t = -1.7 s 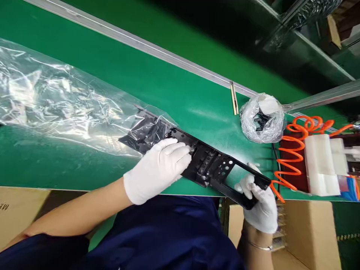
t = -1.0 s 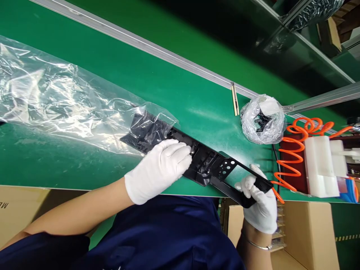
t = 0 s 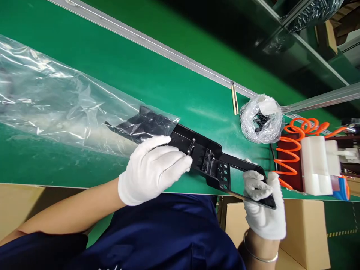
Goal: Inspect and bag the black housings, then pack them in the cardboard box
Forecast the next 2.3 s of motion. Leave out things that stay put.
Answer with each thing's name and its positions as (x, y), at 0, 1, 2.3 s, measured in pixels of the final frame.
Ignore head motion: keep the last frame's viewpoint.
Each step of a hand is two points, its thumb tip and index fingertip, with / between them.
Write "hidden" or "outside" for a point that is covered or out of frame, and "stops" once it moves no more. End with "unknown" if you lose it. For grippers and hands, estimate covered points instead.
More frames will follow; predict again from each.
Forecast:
black plastic housing: (196, 155) (195, 155) (205, 169)
clear plastic bag: (73, 101) (73, 101) (62, 96)
left hand: (181, 159)/(190, 163) (187, 164)/(185, 166) (187, 150)/(166, 144)
right hand: (272, 177)/(263, 173) (263, 177)/(258, 165) (258, 191)/(256, 167)

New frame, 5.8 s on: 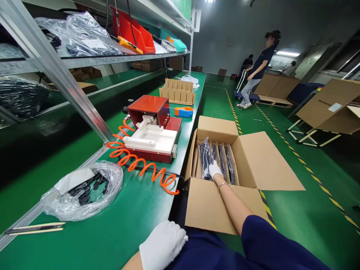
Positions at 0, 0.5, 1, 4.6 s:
bagged black housing: (215, 157) (215, 157) (215, 157) (201, 165)
left hand: (184, 234)/(179, 243) (185, 234)/(180, 241) (186, 234)/(181, 240) (201, 202)/(199, 202)

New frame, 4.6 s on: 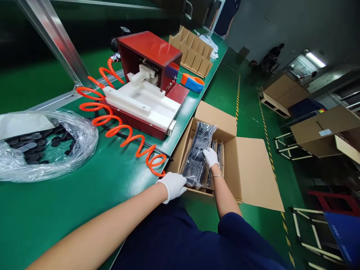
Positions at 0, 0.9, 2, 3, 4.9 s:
bagged black housing: (199, 154) (205, 160) (202, 157) (202, 153) (205, 156)
right hand: (204, 150)/(203, 153) (214, 158)/(211, 152) (210, 159)/(206, 148) (204, 163)/(203, 153) (211, 156)/(210, 158)

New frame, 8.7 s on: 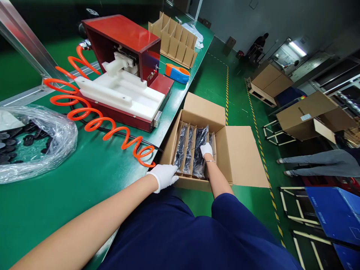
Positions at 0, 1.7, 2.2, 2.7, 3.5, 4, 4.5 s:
right hand: (200, 145)/(202, 145) (198, 148)/(203, 142) (200, 150)/(202, 151) (201, 151)/(204, 153) (212, 154)/(213, 155) (210, 152)/(211, 154) (202, 153)/(205, 150)

